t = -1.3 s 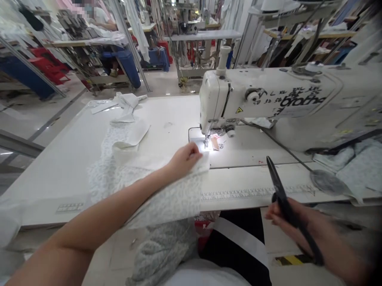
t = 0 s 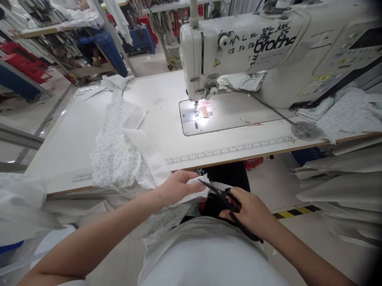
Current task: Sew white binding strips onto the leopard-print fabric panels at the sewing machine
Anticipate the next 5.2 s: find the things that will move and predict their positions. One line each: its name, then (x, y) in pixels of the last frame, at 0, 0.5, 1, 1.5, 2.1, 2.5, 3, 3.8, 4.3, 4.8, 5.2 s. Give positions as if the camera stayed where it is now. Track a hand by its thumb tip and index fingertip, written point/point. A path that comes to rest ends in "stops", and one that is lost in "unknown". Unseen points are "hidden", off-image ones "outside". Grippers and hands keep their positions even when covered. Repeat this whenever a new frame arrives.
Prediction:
black scissors: (228, 202) (222, 198) (219, 197) (227, 187) (256, 111) stops
leopard-print fabric panel with white binding: (127, 163) (127, 160) (125, 162) (124, 161) (114, 153) (116, 149) (113, 155) (110, 170) (107, 191) (185, 245) (179, 215)
leopard-print fabric panel with label: (167, 220) (167, 220) (167, 220) (167, 220) (167, 220) (167, 220) (167, 220) (167, 220) (167, 220) (167, 220) (174, 213)
left hand: (208, 187)/(212, 189) (191, 166)/(187, 172) (191, 167)/(188, 172) (191, 156)/(191, 159) (179, 149)/(182, 145) (179, 142)/(185, 136) (200, 172)/(200, 168) (191, 179)/(189, 179) (186, 202)/(196, 198) unknown
right hand: (221, 210)/(234, 207) (219, 207)/(229, 204) (214, 204)/(225, 202) (216, 194)/(230, 198) (211, 161)/(205, 162) (202, 174)/(194, 158) (206, 166)/(206, 166) (202, 171)/(207, 186) (202, 199)/(192, 199) (217, 204)/(218, 208) (181, 191)/(185, 192)

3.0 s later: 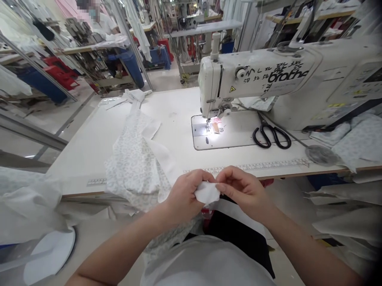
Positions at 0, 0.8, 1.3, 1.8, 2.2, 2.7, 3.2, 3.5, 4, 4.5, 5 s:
leopard-print fabric panel with white binding: (140, 171) (134, 183) (131, 205) (189, 268) (185, 232) stops
leopard-print fabric panel with label: (170, 242) (170, 242) (170, 242) (170, 242) (170, 239) (145, 164) (173, 175) (178, 163) (172, 163) stops
white binding strip: (239, 214) (239, 214) (239, 214) (239, 214) (239, 214) (239, 214) (239, 214) (230, 196) hidden (243, 171) (231, 151)
left hand: (212, 190)/(212, 186) (203, 197)/(201, 196) (198, 221)/(206, 217) unknown
right hand: (220, 186)/(219, 185) (214, 189)/(218, 205) (214, 220)/(205, 219) (224, 224)/(225, 229) (187, 206)/(191, 207) (181, 208)/(184, 207) (204, 217)/(204, 222) (230, 202)/(228, 197) (219, 224)/(218, 226) (224, 198)/(220, 199) (215, 199)/(214, 204)

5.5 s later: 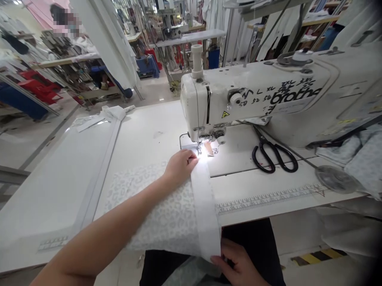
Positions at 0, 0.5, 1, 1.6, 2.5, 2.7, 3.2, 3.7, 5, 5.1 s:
leopard-print fabric panel with label: (158, 211) (158, 211) (160, 206) (158, 206) (158, 201) (165, 196) (166, 197) (168, 195) (156, 198) (156, 201)
white binding strip: (205, 207) (205, 205) (206, 205) (205, 200) (205, 195) (206, 196) (205, 195) (206, 196) (206, 213) (207, 222)
left hand: (196, 159)/(196, 163) (196, 159)/(196, 162) (199, 166)/(201, 167) (203, 171)/(205, 158) (198, 172)/(202, 157) (179, 186)/(176, 164) (162, 175)/(158, 159) (163, 174)/(159, 159) (196, 193)/(200, 181) (205, 209)/(207, 191)
right hand: (213, 256)/(211, 264) (212, 252)/(211, 260) (212, 252)/(210, 261) (209, 240)/(214, 254) (216, 245)/(215, 256) (221, 255)/(220, 263) (228, 265)/(230, 274) (229, 270)/(233, 282) (225, 285)/outside outside

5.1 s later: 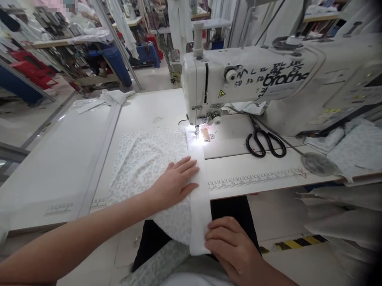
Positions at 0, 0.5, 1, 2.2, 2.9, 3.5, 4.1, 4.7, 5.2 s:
leopard-print fabric panel with label: (154, 175) (155, 163) (155, 159) (161, 156) (164, 160) (164, 160) (163, 158) (159, 147) (162, 130)
white binding strip: (199, 195) (195, 172) (196, 165) (198, 177) (201, 178) (201, 179) (201, 172) (197, 165) (195, 145)
left hand: (198, 184)/(202, 170) (194, 166)/(198, 154) (192, 151)/(195, 138) (195, 235)/(208, 222) (206, 245)/(215, 243) (206, 244)/(214, 242) (208, 241)/(214, 245) (197, 177)/(201, 162) (195, 165)/(198, 152)
right hand: (212, 245)/(205, 249) (207, 198)/(202, 205) (205, 163)/(200, 169) (210, 229)/(208, 230) (214, 244)/(212, 253) (217, 245)/(217, 255) (220, 246)/(213, 244) (212, 203)/(206, 208) (207, 166)/(203, 173)

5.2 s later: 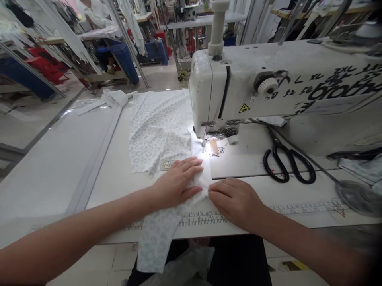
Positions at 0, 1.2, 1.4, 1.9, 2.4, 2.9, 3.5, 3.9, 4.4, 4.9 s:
leopard-print fabric panel with label: (162, 143) (162, 123) (163, 123) (162, 121) (159, 123) (100, 147) (92, 162) (107, 149) (110, 149) (111, 148)
white binding strip: (201, 163) (189, 121) (189, 121) (190, 119) (190, 120) (99, 167) (83, 188) (102, 173) (107, 166) (108, 166)
left hand: (200, 188)/(205, 170) (195, 160)/(207, 156) (194, 154)/(205, 151) (194, 153)/(203, 149) (196, 147)/(199, 149) (51, 168)/(29, 179) (188, 154)/(190, 140) (194, 151)/(197, 145) (196, 159)/(197, 144) (197, 160)/(203, 154)
right hand: (215, 193)/(210, 200) (208, 162)/(203, 157) (207, 162)/(205, 153) (210, 163)/(208, 154) (210, 163)/(206, 156) (158, 167)/(159, 144) (200, 192)/(198, 169) (209, 182)/(206, 164) (204, 185)/(202, 161) (208, 182)/(205, 161)

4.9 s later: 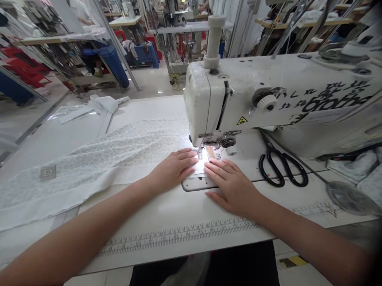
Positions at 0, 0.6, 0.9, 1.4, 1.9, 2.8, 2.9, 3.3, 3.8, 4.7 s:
black scissors: (277, 160) (277, 160) (277, 160) (277, 160) (277, 160) (281, 163) (283, 177) (223, 241) (225, 262) (214, 256)
leopard-print fabric panel with label: (101, 163) (103, 161) (105, 161) (103, 161) (103, 162) (87, 166) (82, 173) (44, 231) (28, 251) (31, 259)
white binding strip: (98, 183) (100, 183) (103, 182) (100, 183) (98, 184) (60, 198) (54, 207) outside outside outside
left hand: (195, 169)/(201, 162) (195, 167)/(202, 160) (195, 167)/(201, 161) (193, 171)/(203, 168) (193, 164)/(199, 157) (199, 151)/(201, 138) unknown
right hand: (207, 192)/(204, 170) (208, 190)/(203, 167) (208, 190)/(204, 166) (209, 191)/(204, 169) (210, 186)/(206, 164) (283, 176)/(288, 174) (277, 186)/(286, 188) (216, 265)/(227, 240) (216, 283)/(236, 270) (201, 277)/(206, 264)

